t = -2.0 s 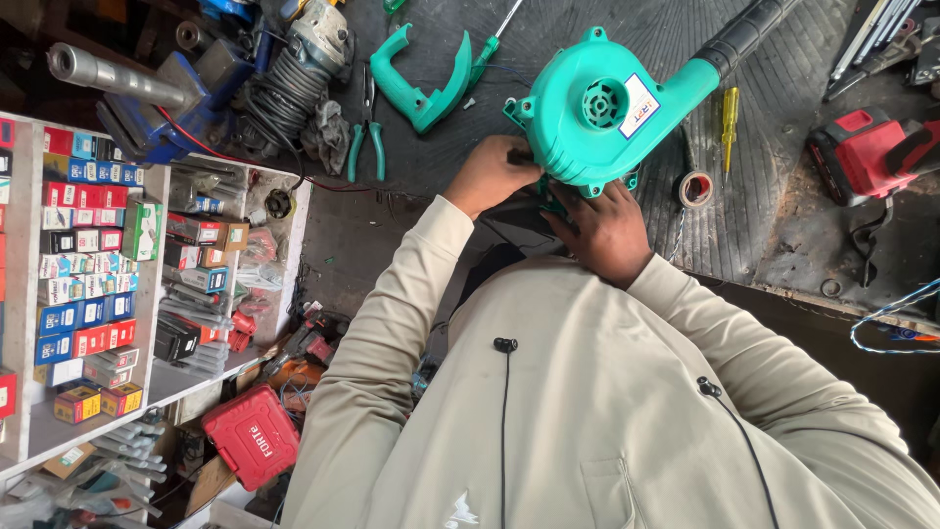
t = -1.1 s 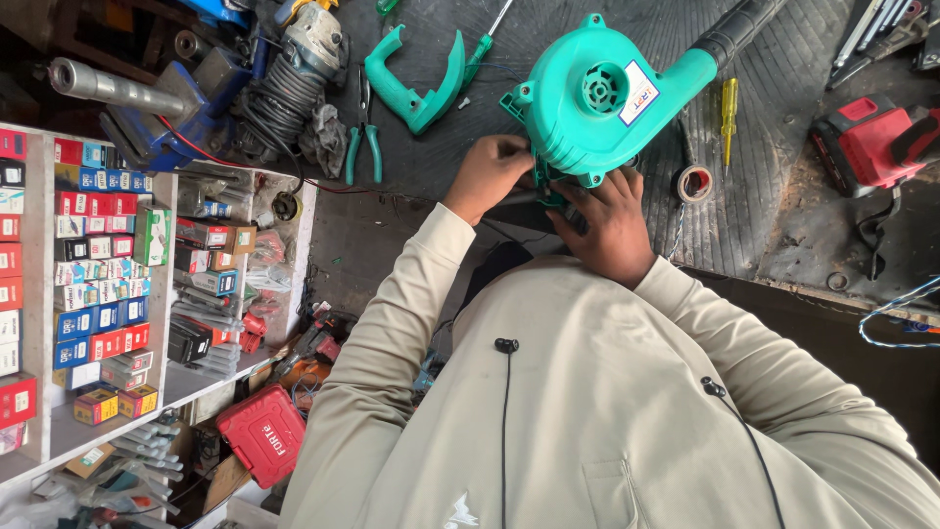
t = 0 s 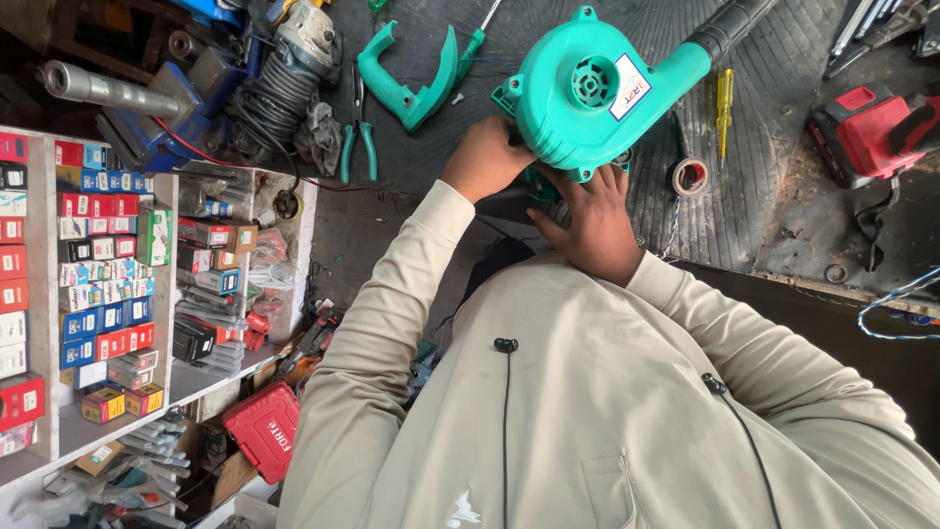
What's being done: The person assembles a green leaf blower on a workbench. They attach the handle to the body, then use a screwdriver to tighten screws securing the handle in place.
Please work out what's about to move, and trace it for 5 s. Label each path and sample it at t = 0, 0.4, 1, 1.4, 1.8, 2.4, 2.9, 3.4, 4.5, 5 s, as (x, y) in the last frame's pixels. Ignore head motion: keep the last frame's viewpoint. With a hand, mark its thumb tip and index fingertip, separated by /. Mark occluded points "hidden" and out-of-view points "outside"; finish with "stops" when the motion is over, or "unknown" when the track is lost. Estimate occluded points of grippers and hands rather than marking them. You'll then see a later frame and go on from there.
left hand: (546, 144)/(521, 149) (540, 145)/(521, 150) (544, 151)/(523, 151) (542, 141)/(528, 141) (533, 169)/(529, 157) (528, 143)/(523, 157) (536, 148)/(524, 144) (539, 142)/(527, 155) (527, 163)/(534, 158) (549, 152)/(532, 146)
right hand: (533, 217)/(541, 162) (537, 216)/(546, 165) (551, 188)/(557, 175) (551, 196)/(549, 180) (557, 198)/(554, 184) (552, 211)/(553, 184) (541, 214)/(550, 175) (537, 212)/(548, 170) (540, 207)/(547, 165) (541, 209)/(547, 174)

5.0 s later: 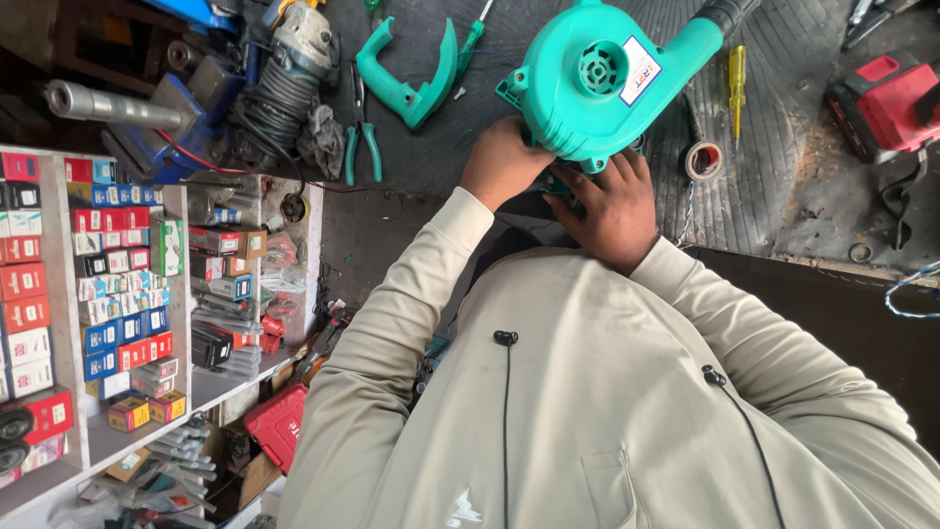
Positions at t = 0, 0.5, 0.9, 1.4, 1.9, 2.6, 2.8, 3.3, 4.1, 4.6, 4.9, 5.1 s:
left hand: (555, 142)/(538, 136) (544, 148)/(538, 138) (552, 140)/(535, 143) (561, 150)/(540, 142) (552, 143)/(538, 144) (552, 146)/(538, 138) (529, 136)/(531, 148) (559, 135)/(536, 128) (552, 137)/(531, 138) (559, 132)/(539, 127) (540, 145)/(527, 121) (558, 210)/(552, 165)
right hand: (551, 201)/(555, 165) (550, 203)/(555, 170) (553, 206)/(555, 171) (555, 206)/(555, 167) (555, 201)/(556, 167) (556, 200)/(559, 163) (558, 199)/(561, 169) (554, 200)/(555, 164) (555, 196)/(559, 168) (602, 197)/(613, 165) (593, 206)/(603, 176) (583, 190)/(588, 180)

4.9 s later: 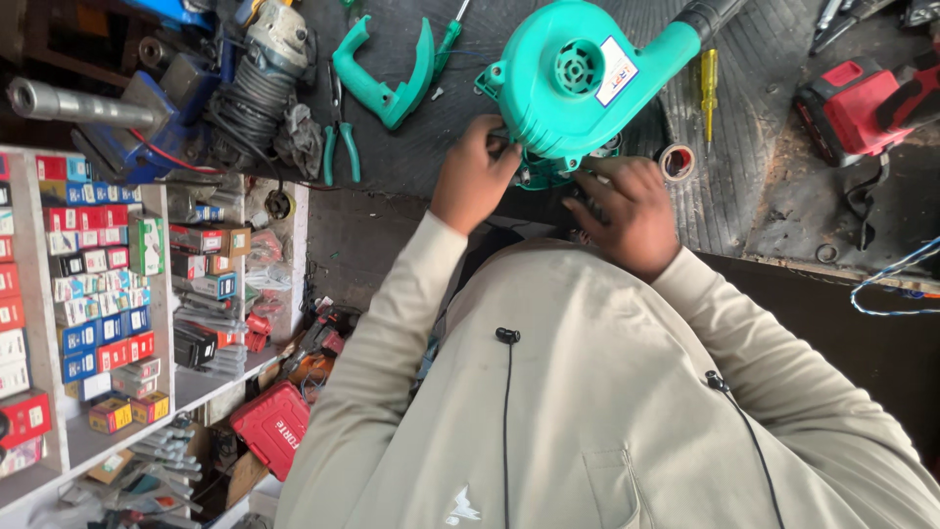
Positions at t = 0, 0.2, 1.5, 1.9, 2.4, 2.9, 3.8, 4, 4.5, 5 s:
green leaf blower with black nozzle: (579, 82) (573, 93) (566, 104) (570, 91) (571, 61) (572, 63) (553, 82) (556, 88) (553, 90) (547, 88)
left hand: (519, 146)/(506, 122) (537, 210)/(529, 166) (547, 207)/(549, 181) (539, 193)/(543, 178) (535, 185)/(545, 158) (536, 187)/(545, 163) (540, 194)/(541, 168) (546, 192)/(540, 172) (548, 180)/(541, 169) (540, 170)/(535, 168)
right hand: (571, 207)/(580, 177) (561, 191)/(566, 181) (591, 179)/(593, 154) (594, 181)/(591, 156) (591, 168)/(585, 143) (586, 170)/(580, 145) (559, 169)/(545, 158) (567, 162)/(556, 150) (575, 172)/(560, 154) (559, 177)/(553, 157)

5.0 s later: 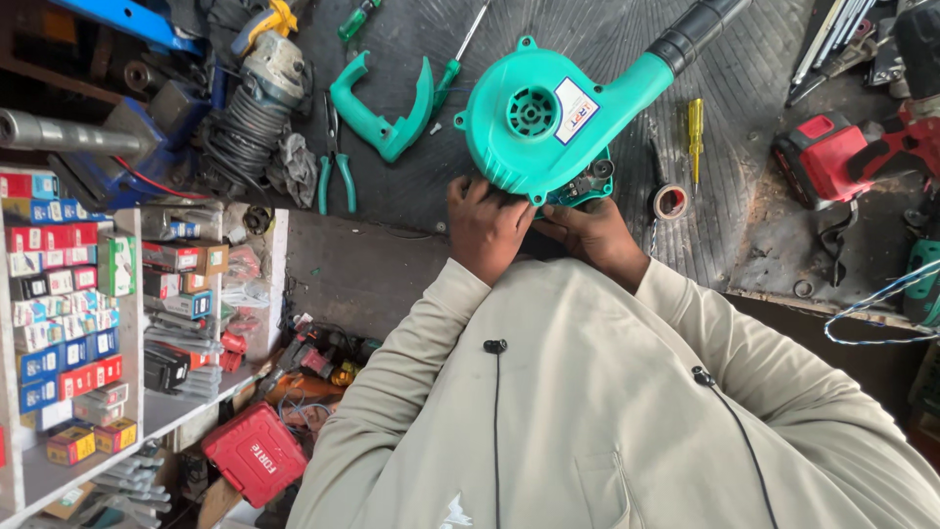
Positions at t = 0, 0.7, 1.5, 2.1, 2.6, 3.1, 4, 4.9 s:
left hand: (534, 202)/(529, 200) (520, 226)/(530, 200) (521, 195)/(517, 183) (524, 206)/(492, 164) (526, 226)/(527, 207) (522, 223)/(525, 209) (524, 224)/(524, 201) (529, 230)/(530, 206)

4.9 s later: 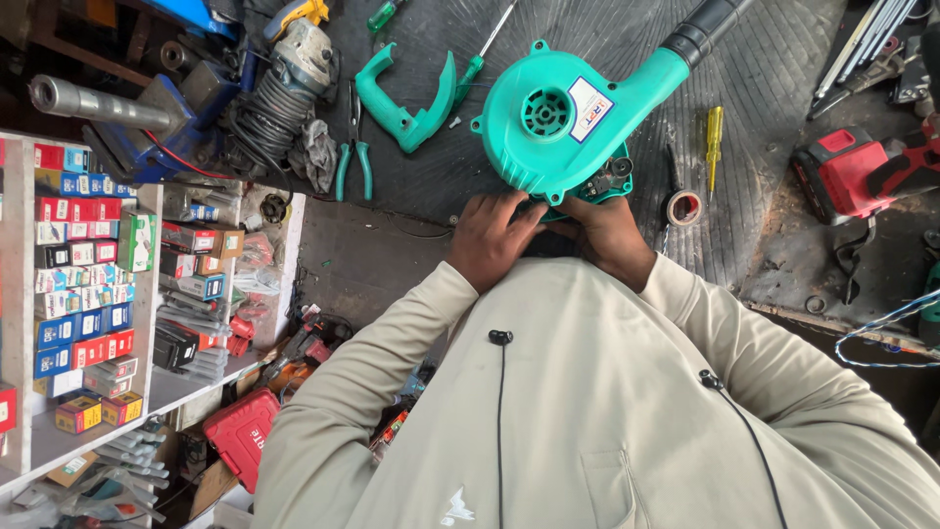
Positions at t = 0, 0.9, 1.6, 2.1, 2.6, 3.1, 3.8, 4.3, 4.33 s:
green leaf blower with black nozzle: (555, 123) (550, 127) (564, 128) (577, 129) (565, 122) (566, 103) (540, 118) stops
green plastic handle cover: (404, 123) (404, 123) (404, 123) (412, 123) (498, 288) (543, 292) (557, 226) (579, 213) (577, 215)
left hand: (541, 231)/(544, 206) (538, 202)/(531, 186) (500, 171)/(492, 155) (403, 130)/(422, 105) (482, 295)/(498, 278) (510, 291)/(543, 283) (533, 241)/(558, 214) (567, 232)/(561, 200) (565, 233)/(555, 199)
right hand: (558, 195)/(559, 176) (560, 209)/(560, 179) (597, 182)/(575, 177) (649, 184)/(608, 177) (655, 168)/(608, 170) (630, 174)/(603, 161) (615, 182)/(600, 167) (609, 187)/(597, 171) (608, 188)/(597, 172)

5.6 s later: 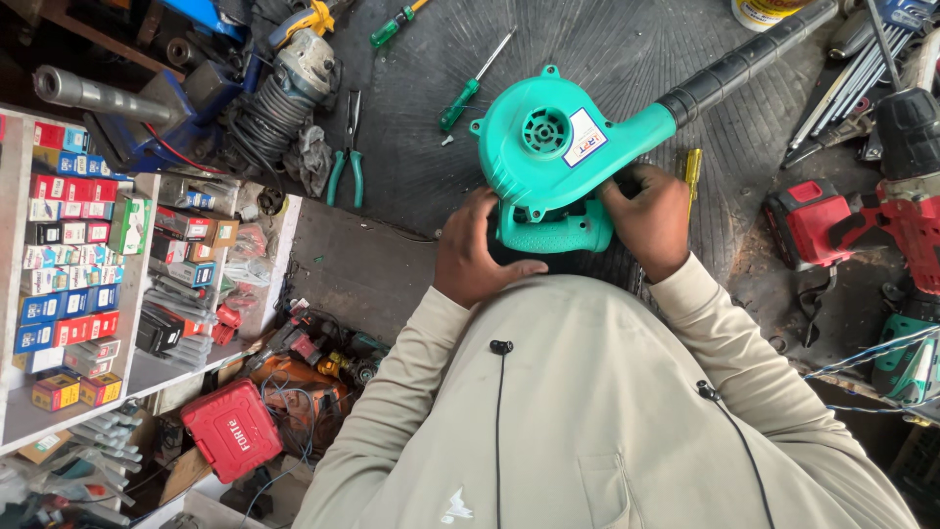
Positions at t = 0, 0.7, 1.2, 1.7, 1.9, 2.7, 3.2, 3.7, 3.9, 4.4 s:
green leaf blower with black nozzle: (551, 145) (546, 144) (549, 148) (549, 148) (544, 144) (530, 144) (541, 146) (535, 147) (539, 143) (544, 169)
left hand: (545, 267)/(498, 192) (544, 256)/(496, 169) (546, 254)/(505, 181) (543, 249)/(507, 180) (541, 246)/(508, 183) (530, 252)/(498, 200) (506, 204)/(494, 177) (505, 196)/(485, 192) (504, 191)/(483, 188) (516, 227)/(498, 208)
right hand: (602, 180)/(618, 181) (592, 263)/(606, 120) (598, 247)/(600, 126) (598, 248)/(639, 142) (586, 269)/(645, 179) (570, 242)/(586, 194) (582, 171)/(595, 164) (576, 165)/(594, 159) (580, 157)/(596, 149) (578, 195)/(596, 177)

